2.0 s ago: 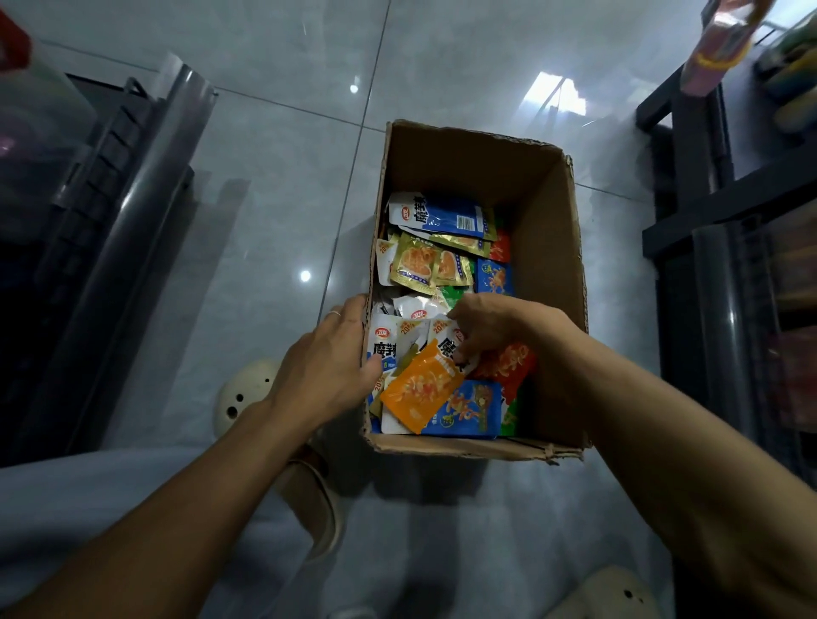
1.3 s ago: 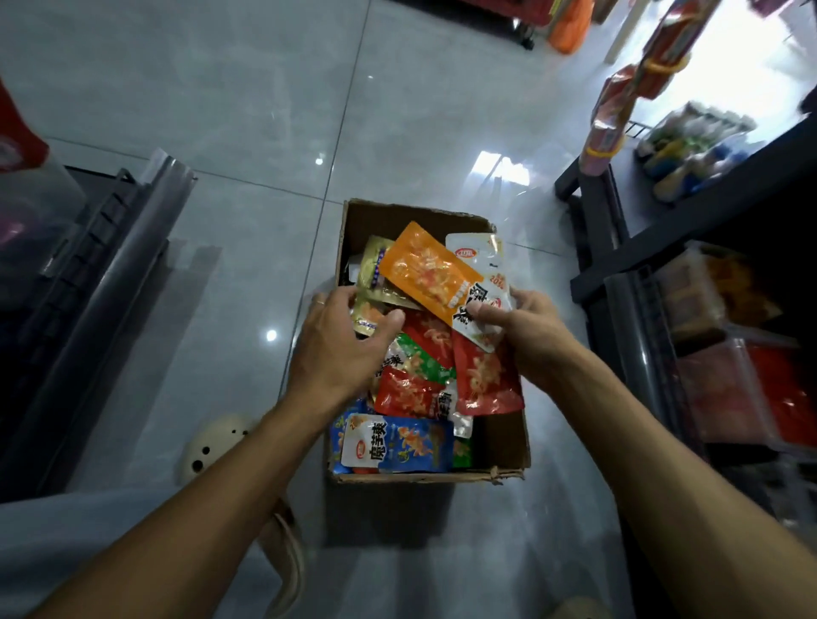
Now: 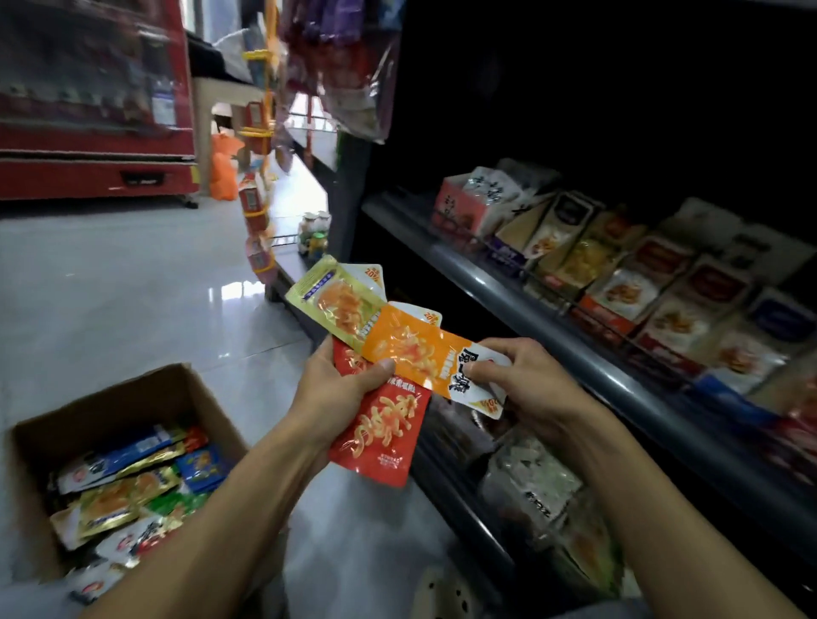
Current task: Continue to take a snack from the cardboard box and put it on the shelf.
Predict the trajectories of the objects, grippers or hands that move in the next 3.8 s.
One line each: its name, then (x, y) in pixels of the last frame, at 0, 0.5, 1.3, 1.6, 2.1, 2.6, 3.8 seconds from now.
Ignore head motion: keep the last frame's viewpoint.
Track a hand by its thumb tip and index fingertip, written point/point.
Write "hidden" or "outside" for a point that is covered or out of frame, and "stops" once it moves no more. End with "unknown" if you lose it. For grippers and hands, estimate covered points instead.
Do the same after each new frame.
orange snack packet: (431, 359) (705, 371) outside outside outside outside outside
pair of red snack packets: (383, 421) (635, 454) outside outside outside outside outside
gold snack packet: (340, 304) (578, 306) outside outside outside outside outside
left hand: (399, 357)/(378, 341) (640, 394)/(620, 356) outside outside outside outside outside
right hand: (471, 372)/(464, 369) (762, 366)/(739, 361) outside outside outside outside outside

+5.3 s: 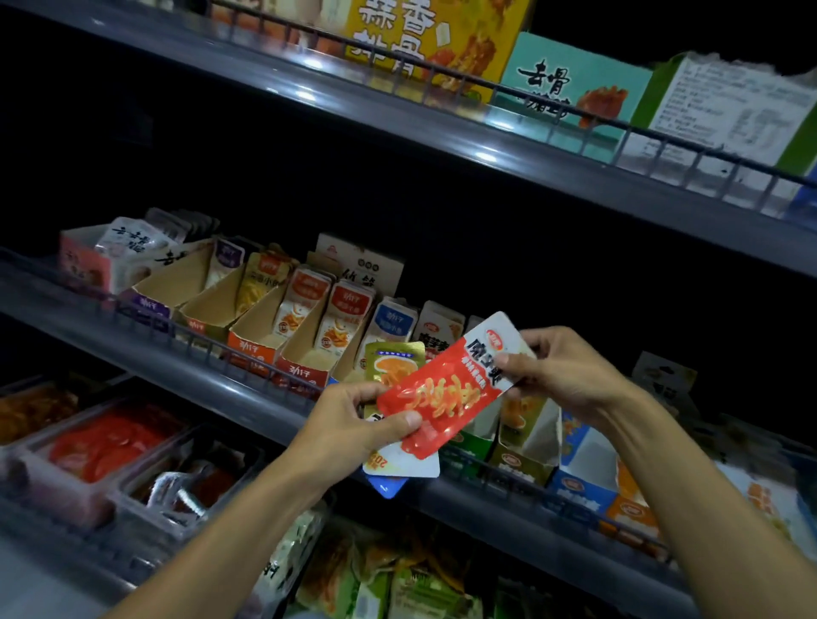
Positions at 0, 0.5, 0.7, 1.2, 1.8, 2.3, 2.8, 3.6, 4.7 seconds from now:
pair of red snack packets: (453, 385) (450, 344) (448, 342) (426, 366) (429, 354) stops
gold snack packet: (396, 406) (335, 378) (326, 377) (338, 379) (344, 392) (401, 427) (509, 504) (590, 379) (523, 392)
blue snack packet: (386, 480) (353, 387) (345, 380) (352, 383) (367, 391) (357, 482) (458, 469) (472, 437) (459, 435)
left hand: (422, 418)/(413, 410) (355, 389)/(345, 387) (348, 385)/(338, 383) (354, 389)/(345, 386) (359, 404)/(348, 372) (412, 460)/(402, 406) (475, 423)/(461, 460) (462, 436)/(463, 429) (455, 440)/(444, 410)
right hand: (490, 357)/(492, 360) (470, 315)/(480, 315) (464, 311)/(474, 303) (429, 354)/(444, 331) (441, 328)/(462, 310) (416, 390)/(422, 381) (485, 458)/(487, 460) (631, 383)/(622, 374) (545, 360)/(558, 349)

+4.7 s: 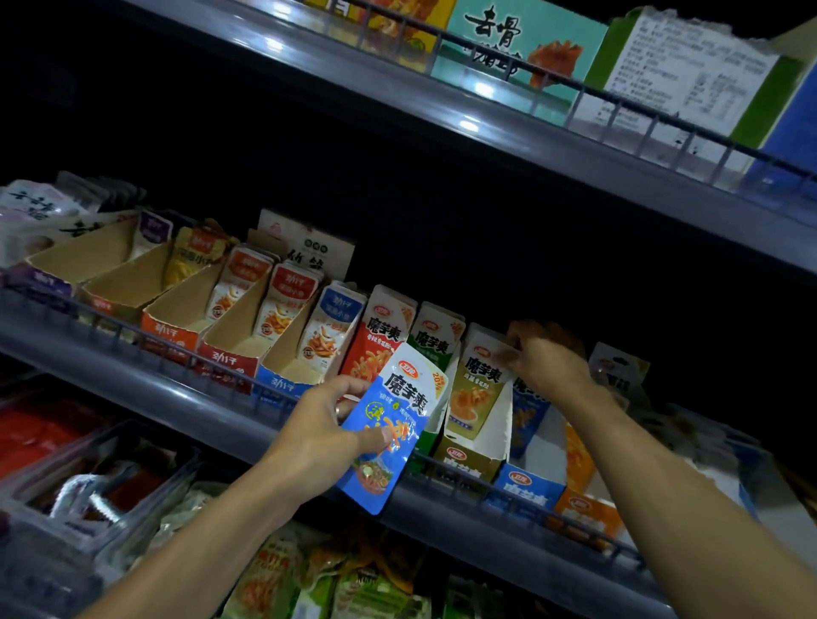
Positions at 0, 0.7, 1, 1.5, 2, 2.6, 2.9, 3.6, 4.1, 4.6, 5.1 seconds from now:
blue snack packet: (392, 428) (508, 435) (575, 436) (557, 414) (538, 409) (536, 407) (544, 428) hidden hidden hidden hidden
left hand: (393, 433)/(383, 401) (483, 494)/(483, 457) (527, 483)/(521, 467) (541, 480)/(524, 460) (531, 480)/(521, 450) (531, 458)/(520, 435) (471, 453)/(456, 440) outside unknown
right hand: (498, 349)/(513, 337) (535, 396)/(541, 403) (610, 404)/(616, 413) (561, 382)/(566, 358) (548, 384)/(556, 365) (546, 379)/(559, 361) (486, 362)/(497, 348) outside unknown

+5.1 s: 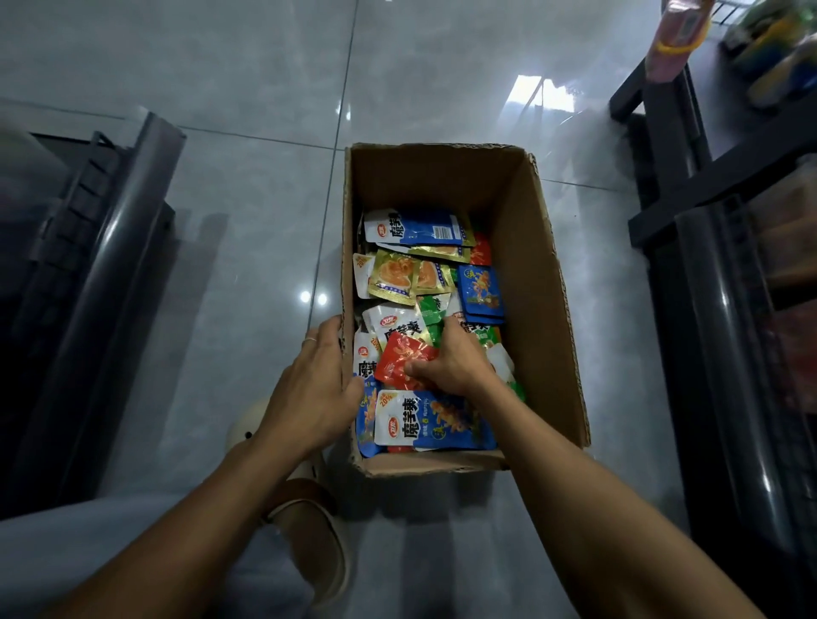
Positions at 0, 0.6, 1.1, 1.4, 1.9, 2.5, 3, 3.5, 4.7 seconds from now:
red snack packet: (406, 362) (387, 357) (400, 343) (478, 374) (543, 376) (702, 387) outside hidden hidden
blue snack packet: (366, 383) (369, 390) (371, 396) (424, 371) (481, 380) (640, 440) hidden hidden hidden
bunch of gold snack packets: hidden hidden hidden (395, 353) (439, 270) (535, 269) outside hidden hidden
bunch of green snack packets: hidden hidden hidden hidden (417, 262) (501, 218) outside hidden hidden
left hand: (367, 364)/(348, 313) (368, 362)/(342, 305) (365, 367)/(344, 306) (368, 367)/(345, 309) (479, 319)/(453, 319) (593, 309)/(567, 280) outside unknown
right hand: (404, 367)/(438, 330) (354, 373)/(389, 361) (383, 366)/(416, 329) (448, 349)/(461, 343) (502, 339)/(510, 329) (719, 325)/(722, 317) outside unknown

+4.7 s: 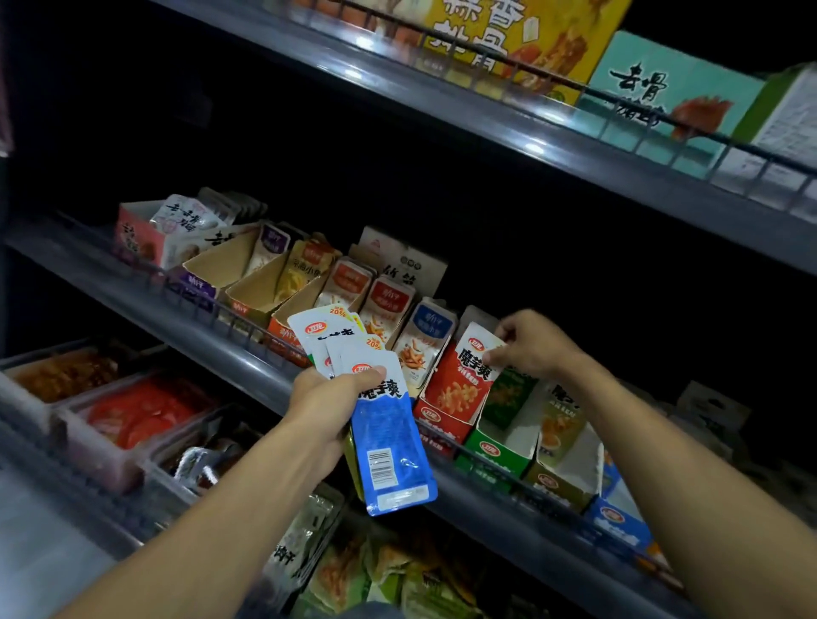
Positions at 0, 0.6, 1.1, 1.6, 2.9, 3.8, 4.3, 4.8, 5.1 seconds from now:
red snack packet: (462, 376) (465, 366) (481, 356) stops
blue snack packet: (386, 434) (386, 447) (409, 448) (469, 450) (699, 445) (616, 439) (621, 462) stops
bunch of gold snack packets: (347, 396) (354, 422) (376, 438) (435, 466) (562, 496) (549, 505) (557, 505) (546, 508) (541, 489)
bunch of green snack packets: (319, 334) (331, 350) (346, 352) (397, 359) (531, 398) (525, 410) (531, 412) (505, 419) (494, 414)
left hand: (385, 370)/(373, 362) (390, 383)/(381, 375) (411, 386)/(401, 379) (440, 413)/(447, 396) (580, 439)/(571, 435) (572, 451)/(565, 441) (583, 453)/(573, 442) (545, 445)/(540, 436) (533, 428)/(532, 432)
right hand: (481, 356)/(495, 350) (483, 334)/(496, 325) (408, 410)/(425, 403) (449, 422)/(451, 400) (744, 443)/(745, 448) (645, 418)/(657, 409) (612, 423)/(623, 401) (574, 485)/(578, 448) (567, 475)/(567, 437)

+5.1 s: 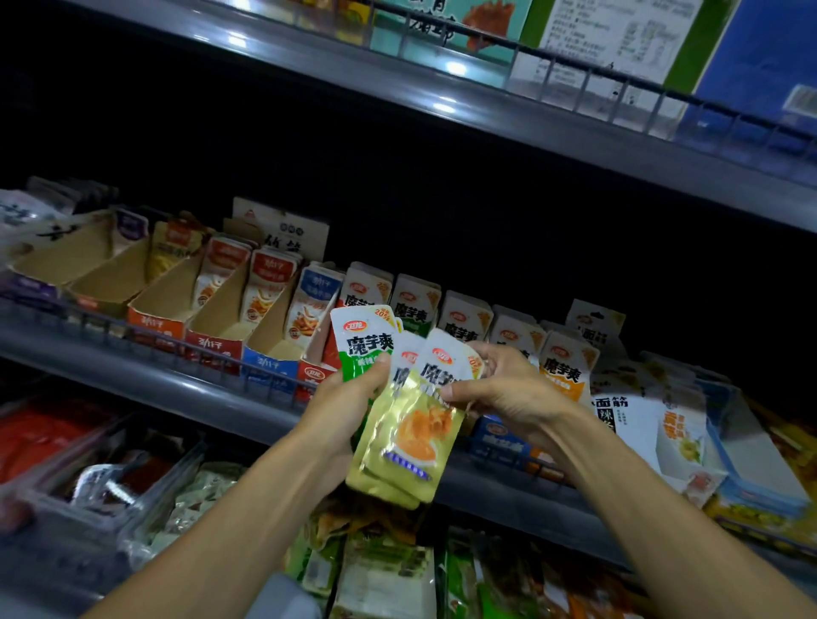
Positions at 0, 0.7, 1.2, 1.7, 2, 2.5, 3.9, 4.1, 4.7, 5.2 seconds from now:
bunch of gold snack packets: (416, 419) (471, 377) (485, 338) (467, 353) (457, 354) (454, 349) hidden (433, 365) stops
bunch of green snack packets: (363, 357) (377, 393) (370, 374) (375, 378) (373, 386) (368, 397) (418, 359) (438, 328) (403, 348) (407, 337)
left hand: (399, 362)/(404, 367) (400, 388)/(398, 375) (393, 367)/(391, 359) (398, 369)/(393, 361) (398, 378)/(389, 370) (394, 389)/(383, 381) (391, 388)/(387, 375) (382, 366)/(368, 355) (384, 386)/(373, 366) (382, 384)/(374, 364)
right hand: (439, 400)/(442, 366) (509, 353)/(506, 356) (508, 311)/(511, 296) (475, 333)/(483, 306) (461, 334)/(474, 307) (464, 321)/(471, 294) (440, 332)/(443, 329) (460, 308)/(463, 301) (402, 336)/(416, 308) (412, 314)/(420, 292)

